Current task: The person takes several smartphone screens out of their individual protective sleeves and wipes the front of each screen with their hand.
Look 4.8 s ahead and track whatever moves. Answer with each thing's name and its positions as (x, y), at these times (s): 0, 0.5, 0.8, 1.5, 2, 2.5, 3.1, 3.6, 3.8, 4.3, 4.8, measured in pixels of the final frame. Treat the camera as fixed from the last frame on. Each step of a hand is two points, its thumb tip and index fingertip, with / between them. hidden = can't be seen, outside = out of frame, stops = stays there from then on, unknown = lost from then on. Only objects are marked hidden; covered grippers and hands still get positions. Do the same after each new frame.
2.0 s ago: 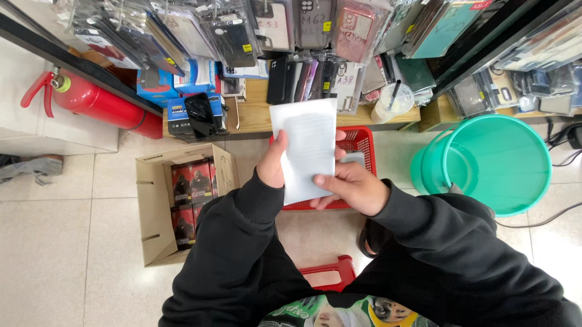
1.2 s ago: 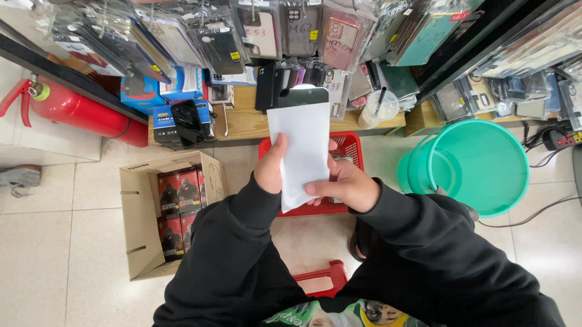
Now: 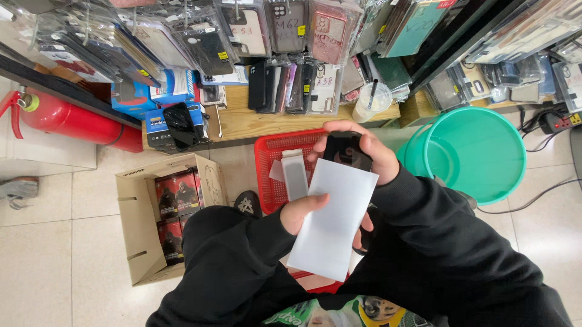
white protective sleeve: (332, 219) (339, 232) (329, 229) (315, 202) (300, 191) (282, 182) (255, 171) (295, 190) (298, 193) (270, 176) (290, 188)
black phone screen glass with eagle logo: (346, 154) (382, 125) (345, 167) (320, 199) (306, 186) (288, 177) (264, 165) (300, 190) (303, 192) (276, 171) (298, 184)
left hand: (319, 189)/(346, 200) (338, 222)/(376, 224) (310, 179)/(376, 199) (295, 167)/(351, 190) (270, 155)/(322, 161) (259, 153)/(302, 138) (225, 141)/(280, 139) (276, 166)/(311, 163) (284, 161)/(320, 171) (255, 149)/(299, 145) (270, 158)/(293, 153)
right hand: (364, 137)/(324, 125) (438, 74)/(388, 69) (388, 109)/(338, 108) (349, 150)/(311, 142) (326, 175)/(308, 127) (303, 220)/(277, 180) (301, 252)/(268, 222) (330, 195)/(298, 156) (337, 185)/(308, 141) (291, 252)/(262, 226) (312, 200)/(286, 163)

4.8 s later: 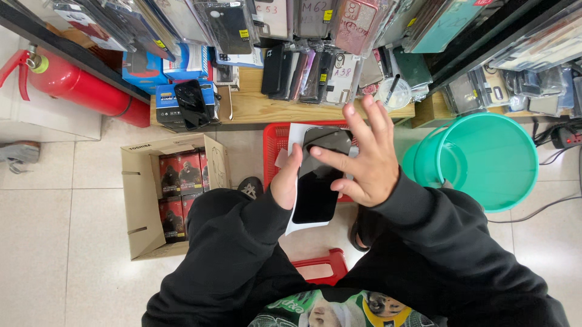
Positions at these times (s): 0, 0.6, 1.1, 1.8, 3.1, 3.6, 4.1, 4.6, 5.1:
white protective sleeve: (314, 179) (297, 166) (298, 165) (321, 184) (299, 166) (257, 141) (269, 149) stops
black phone screen glass with eagle logo: (321, 175) (305, 160) (304, 159) (332, 184) (309, 164) (264, 136) (278, 143) (264, 148) (272, 145)
left hand: (295, 146)/(321, 142) (270, 138)/(318, 131) (271, 126)/(324, 126) (315, 146)/(350, 167) (283, 138)/(326, 130) (225, 121)/(264, 103) (237, 118)/(270, 92) (219, 123)/(248, 89) (231, 126)/(245, 93)
right hand: (334, 193)/(310, 153) (330, 203)/(312, 155) (306, 221)/(283, 188) (339, 187)/(324, 143) (343, 196)/(330, 135) (324, 229)/(301, 176) (315, 238)/(290, 199) (324, 223)/(304, 181) (319, 228)/(300, 190)

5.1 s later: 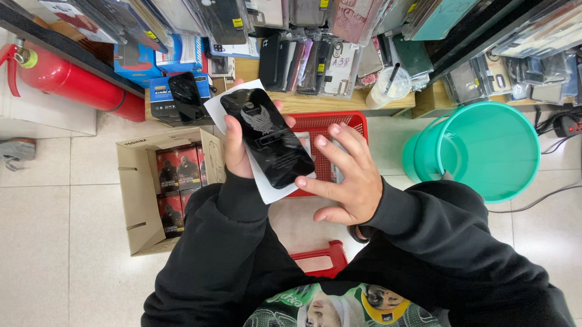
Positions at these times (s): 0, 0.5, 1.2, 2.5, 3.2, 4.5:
white protective sleeve: (260, 143) (267, 143) (308, 166) (312, 179) (269, 149) (312, 160)
black phone screen glass with eagle logo: (267, 138) (284, 136) (321, 174) (326, 180) (284, 142) (331, 165)
left hand: (225, 119)/(239, 85) (273, 131)/(259, 88) (331, 169)/(332, 116) (313, 165)/(339, 143) (267, 119)/(263, 90) (344, 189)/(315, 108)
right hand: (316, 223)/(296, 184) (320, 230)/(292, 192) (358, 177)/(336, 121) (349, 171)/(336, 118) (319, 238)/(288, 201) (356, 182)/(334, 124)

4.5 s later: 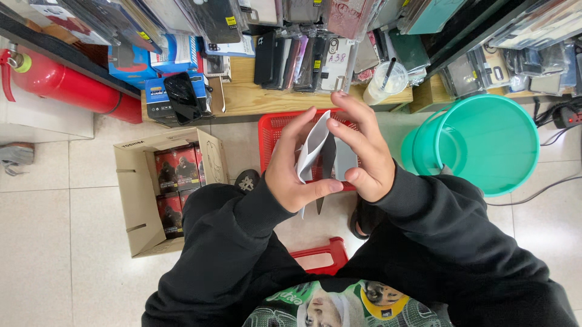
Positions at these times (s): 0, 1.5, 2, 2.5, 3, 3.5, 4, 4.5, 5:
white protective sleeve: (307, 159) (290, 147) (293, 149) (296, 150) (295, 151) (297, 153) stops
black phone screen glass with eagle logo: (326, 163) (355, 140) (350, 149) (346, 148) (350, 145) stops
left hand: (341, 187)/(310, 107) (312, 139)/(286, 98) (314, 141)/(298, 106) (320, 140)/(301, 106) (298, 134)/(292, 104) (307, 141)/(308, 107) (307, 150)/(310, 109) stops
right hand: (352, 179)/(328, 122) (387, 104)/(328, 125) (386, 116)/(329, 102) (378, 110)/(327, 102) (383, 111)/(331, 99) (386, 112)/(331, 97) (388, 112)/(333, 95) (389, 116)/(333, 97) (389, 119)/(333, 98)

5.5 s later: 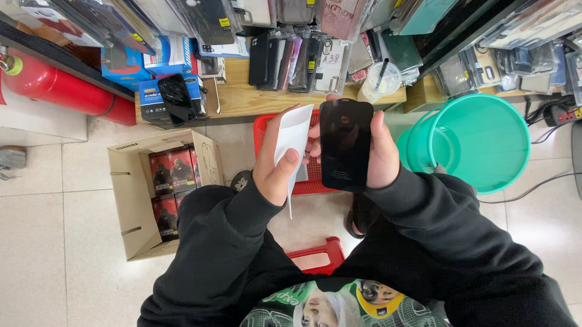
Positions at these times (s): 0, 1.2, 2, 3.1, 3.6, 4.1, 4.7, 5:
white protective sleeve: (292, 156) (294, 155) (294, 155) (294, 156) (294, 149) (300, 140) (310, 145) (314, 153)
black phone screen glass with eagle logo: (346, 145) (344, 144) (344, 146) (351, 138) (351, 137) (385, 102) (365, 113) (331, 127)
left hand: (301, 152)/(305, 110) (299, 147)/(304, 108) (296, 145)/(304, 110) (290, 146)/(298, 110) (280, 139)/(296, 142) (297, 135)/(302, 131) (307, 144)/(312, 137) (313, 147)/(309, 148)
right hand: (380, 113)/(324, 98) (372, 109)/(318, 106) (378, 112)/(323, 100) (384, 104)/(334, 91) (386, 102)/(335, 93) (441, 79)/(425, 44) (380, 110)/(391, 77) (319, 151)/(334, 100)

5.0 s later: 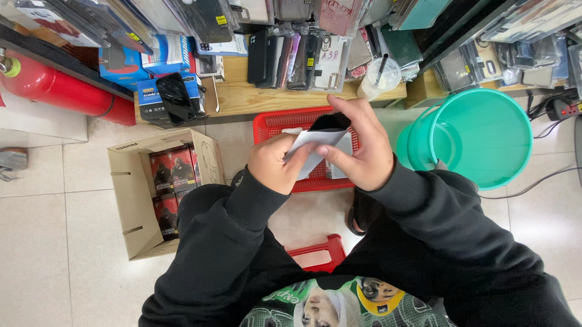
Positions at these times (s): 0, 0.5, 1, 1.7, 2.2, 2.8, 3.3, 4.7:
white protective sleeve: (312, 151) (313, 159) (309, 160) (293, 146) (320, 163) (316, 179) (310, 175) (272, 149)
left hand: (312, 145)/(307, 146) (311, 141)/(302, 153) (306, 135)/(300, 146) (250, 112)/(266, 112) (323, 145)/(309, 155) (315, 146)/(300, 166) (301, 139)/(300, 156) (240, 109)/(250, 119)
right hand: (318, 149)/(332, 97) (319, 147)/(324, 116) (317, 150)/(324, 110) (296, 190)/(300, 197) (332, 134)/(333, 154) (322, 137)/(329, 148) (331, 131)/(336, 145) (296, 188)/(296, 191)

